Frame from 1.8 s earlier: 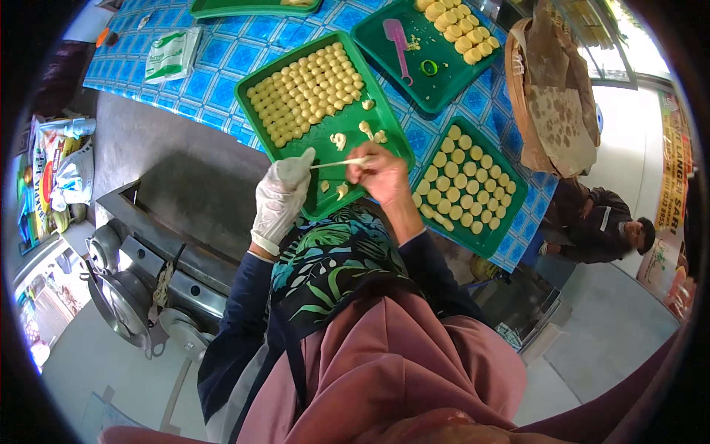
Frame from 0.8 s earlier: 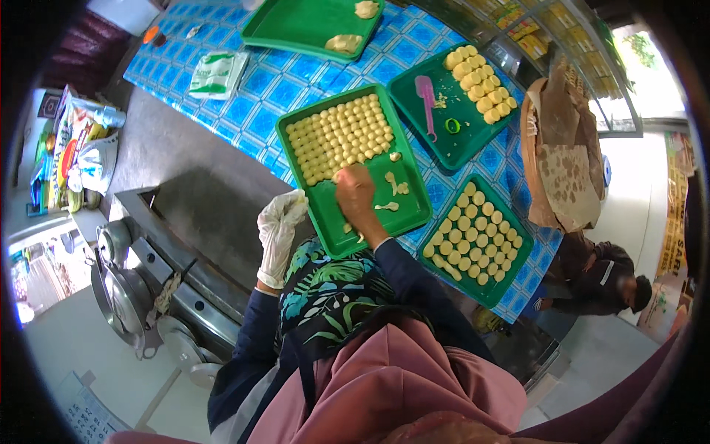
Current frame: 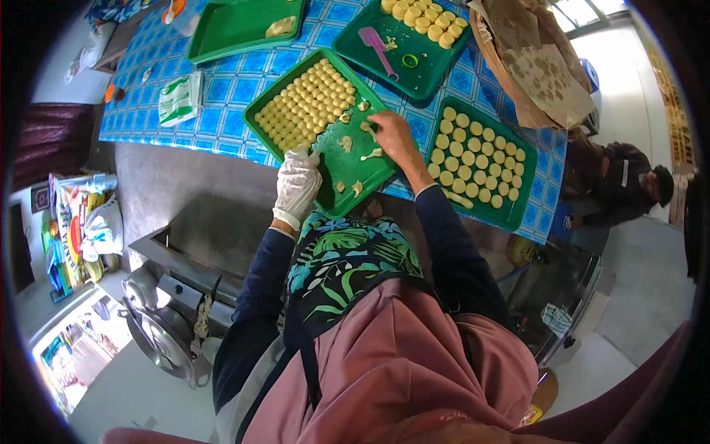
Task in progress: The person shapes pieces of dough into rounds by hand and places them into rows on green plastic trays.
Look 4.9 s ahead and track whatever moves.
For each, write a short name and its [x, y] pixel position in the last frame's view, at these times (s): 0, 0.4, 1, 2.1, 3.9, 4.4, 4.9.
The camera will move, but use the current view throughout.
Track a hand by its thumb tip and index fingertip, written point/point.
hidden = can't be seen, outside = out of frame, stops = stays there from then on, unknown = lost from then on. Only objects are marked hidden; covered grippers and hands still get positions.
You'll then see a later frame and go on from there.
left hand: [310, 167]/[315, 155] [314, 159]/[315, 141] [323, 155]/[326, 146] [326, 164]/[335, 142] [346, 162]/[352, 135] [315, 156]/[325, 131] [348, 163]/[352, 133]
right hand: [376, 128]/[368, 118] [373, 139]/[370, 133] [362, 150]/[359, 139] [358, 115]/[346, 95] [374, 156]/[362, 133] [365, 157]/[357, 133] [374, 161]/[362, 139]

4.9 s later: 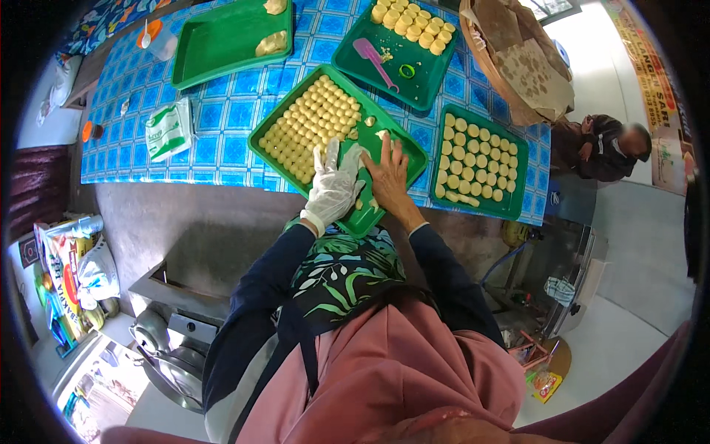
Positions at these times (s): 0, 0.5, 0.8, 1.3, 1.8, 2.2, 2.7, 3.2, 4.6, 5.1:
dough piece used as wrapper: [356, 158] [360, 156] [356, 157] [363, 156] [356, 159] [356, 159] [356, 159] [353, 159] [361, 155] [375, 154]
yellow filling disc: [437, 48] [437, 48] [437, 48] [437, 48] [437, 48] [432, 48] [357, 160] [356, 159] [359, 152] [371, 153]
left hand: [357, 179]/[357, 149] [362, 184]/[365, 156] [366, 189]/[358, 159] [374, 190]/[359, 160] [341, 186]/[331, 175] [349, 183]/[341, 175] [353, 166]/[349, 174] [345, 166]/[342, 165] [358, 156]/[363, 151] [371, 159]/[375, 148]
right hand: [379, 172]/[365, 152] [380, 177]/[363, 160] [453, 129]/[450, 108] [445, 68]/[453, 56] [427, 49]/[442, 30] [424, 54]/[440, 35] [366, 163]/[352, 141] [357, 164]/[359, 148] [366, 152]/[362, 148] [378, 150]/[373, 149]

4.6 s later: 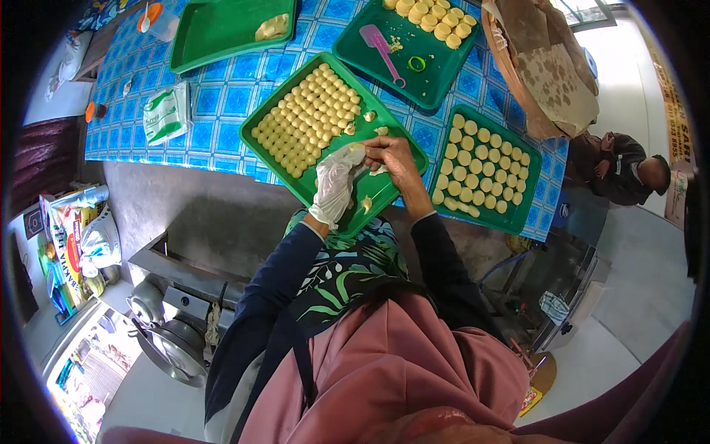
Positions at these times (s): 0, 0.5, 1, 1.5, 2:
dough piece used as wrapper: [356, 153] [367, 157] [362, 162] [373, 173] [370, 193]
yellow filling disc: [356, 149] [366, 155] [362, 158] [375, 168] hidden
left hand: [354, 153]/[360, 148] [363, 161]/[370, 148] [356, 163]/[360, 150] [367, 169]/[372, 142] [371, 180]/[370, 156]
right hand: [364, 149]/[361, 144] [374, 150]/[370, 148] [372, 166]/[373, 160] [382, 170]/[373, 161] [373, 192]/[381, 170]

